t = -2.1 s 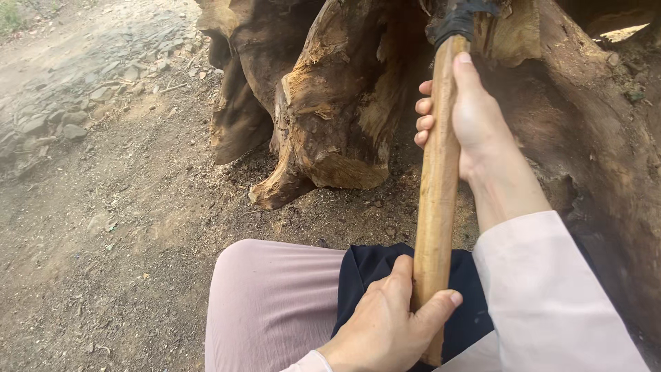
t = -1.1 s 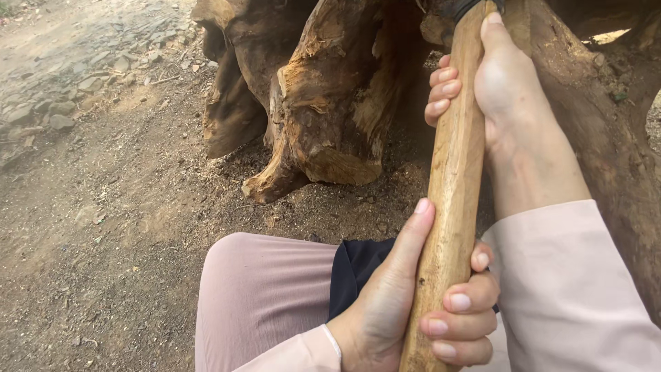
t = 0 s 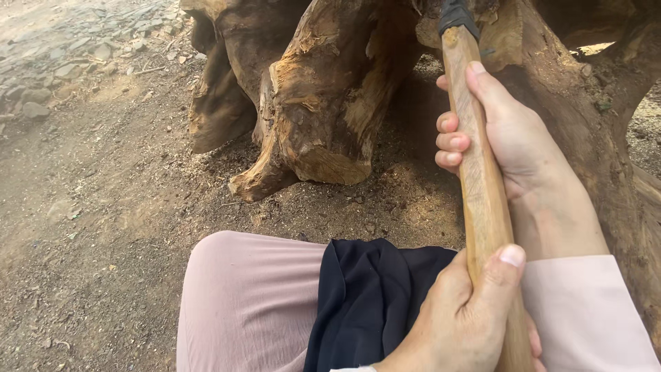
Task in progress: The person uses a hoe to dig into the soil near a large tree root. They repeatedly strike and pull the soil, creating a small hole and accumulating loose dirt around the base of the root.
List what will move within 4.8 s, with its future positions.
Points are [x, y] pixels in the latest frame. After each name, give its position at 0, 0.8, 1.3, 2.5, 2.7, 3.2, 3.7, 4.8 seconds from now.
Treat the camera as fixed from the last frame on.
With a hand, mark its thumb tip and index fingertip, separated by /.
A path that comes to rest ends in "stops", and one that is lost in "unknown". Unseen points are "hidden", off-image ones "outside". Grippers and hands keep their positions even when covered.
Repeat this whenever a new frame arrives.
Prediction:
wooden-handled metal blade tool: [475, 139] [521, 181] outside outside outside outside outside outside
left hand: [519, 216]/[525, 237] [513, 292]/[507, 328] outside outside outside outside outside outside
right hand: [477, 62]/[442, 83] [526, 130]/[508, 147] outside/[604, 59] outside outside outside outside outside

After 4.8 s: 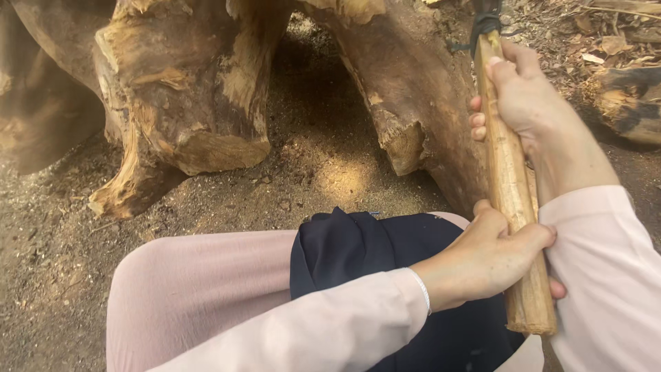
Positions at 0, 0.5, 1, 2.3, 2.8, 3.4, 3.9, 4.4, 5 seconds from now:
wooden-handled metal blade tool: [503, 139] [504, 144] [507, 157] [552, 138] [556, 158] [585, 125] [558, 124] [500, 143] [488, 181]
left hand: [564, 237]/[534, 234] [565, 248]/[498, 248] [578, 245]/[490, 242] [629, 260]/[610, 265] [614, 274]/[582, 259] [648, 211]/[619, 224] [640, 209]/[581, 215] [563, 211]/[549, 228] [548, 289]/[504, 272]
right hand: [498, 61]/[497, 46] [499, 79]/[479, 80] [510, 68]/[471, 83] [532, 61]/[537, 35] [533, 76]/[546, 42] [539, 53]/[542, 39] [534, 49]/[531, 32] [486, 76]/[488, 59] [484, 119]/[473, 99]

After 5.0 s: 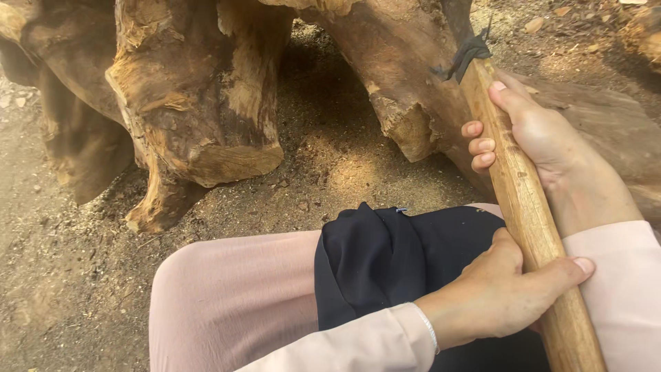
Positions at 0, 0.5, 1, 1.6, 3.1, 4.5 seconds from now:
wooden-handled metal blade tool: [506, 155] [514, 175] [389, 208] [383, 191] [366, 198] [373, 202]
left hand: [585, 265]/[538, 251] outside/[483, 306] [388, 357]/[381, 323] [375, 339]/[357, 301] [352, 341]/[343, 308] [373, 341]/[370, 319]
right hand: [494, 88]/[480, 69] [528, 116]/[501, 124] [412, 134]/[382, 158] [423, 107]/[382, 133] [377, 121]/[365, 138] [386, 129]/[373, 150]

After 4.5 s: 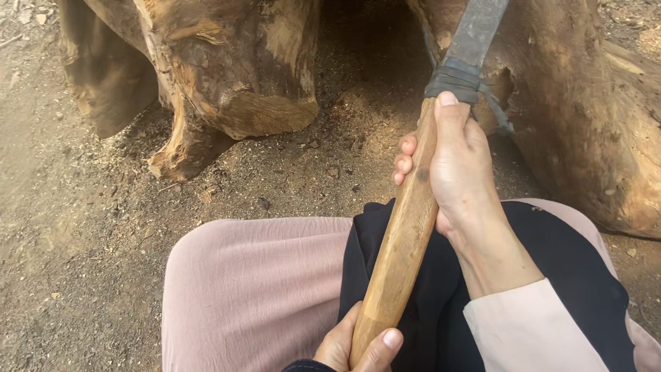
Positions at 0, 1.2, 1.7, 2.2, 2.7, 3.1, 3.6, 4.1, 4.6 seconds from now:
wooden-handled metal blade tool: [419, 181] [408, 170] [438, 179] [462, 143] [477, 132] [605, 71] [556, 53] [457, 72] [441, 48]
left hand: [397, 326]/[392, 300] [371, 331]/[334, 297] [387, 322]/[357, 288] [425, 324]/[390, 286] [512, 343]/[465, 277] outside outside/[619, 207] [460, 204]/[470, 222] [445, 226]/[422, 228]
right hand: [455, 96]/[430, 120] [449, 92]/[418, 113] [492, 78]/[449, 100] [528, 41]/[471, 63] [497, 21]/[456, 56] outside outside outside outside

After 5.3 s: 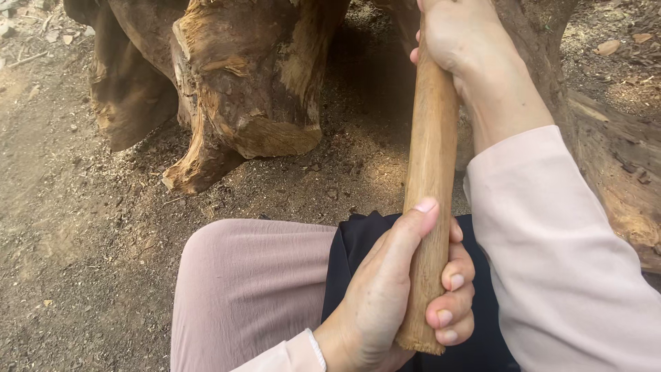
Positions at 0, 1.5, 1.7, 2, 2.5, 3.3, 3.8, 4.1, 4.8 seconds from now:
wooden-handled metal blade tool: [435, 93] [474, 28] [486, 46] [469, 52] [469, 34] [502, 50] outside [485, 53] [480, 65]
left hand: [425, 203]/[452, 241] [453, 57]/[510, 114] [479, 120]/[516, 173] [477, 111]/[502, 173] [438, 106]/[474, 164] [525, 139]/[548, 179] [600, 60]/outside [510, 110]/[544, 157] [501, 140]/[526, 170]
right hand: outside/[423, 12] outside outside outside outside outside outside outside outside

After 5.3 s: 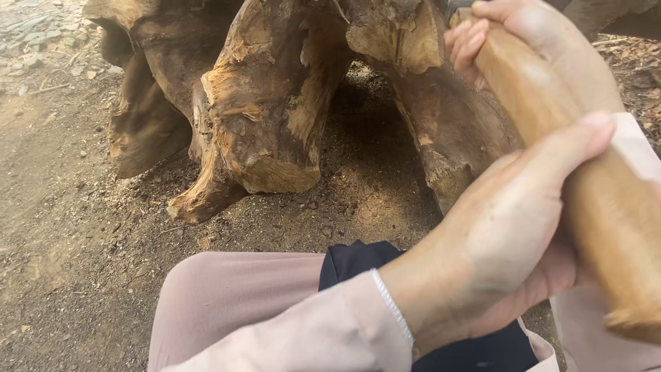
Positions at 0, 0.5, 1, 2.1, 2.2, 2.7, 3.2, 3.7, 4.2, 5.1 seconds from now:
wooden-handled metal blade tool: [522, 83] [475, 109] [473, 112] [435, 102] [439, 93] [494, 97] [462, 96] [450, 144] [442, 153] [434, 162]
left hand: [573, 153]/[627, 178] [486, 170]/[508, 195] [510, 191]/[501, 211] [438, 149]/[463, 198] [447, 146]/[464, 188] [507, 155]/[544, 195] [463, 144]/[511, 190] [456, 237]/[472, 261] [467, 245]/[469, 270] [460, 280]/[439, 285]
right hand: [468, 13]/[463, 32] [454, 27]/[438, 46] [450, 28]/[434, 48] [428, 34]/[425, 51] [430, 18]/[422, 38] [451, 3]/[438, 34] [448, 21]/[443, 38] [438, 60]/[424, 83] [435, 63]/[417, 88] [428, 91]/[427, 108]

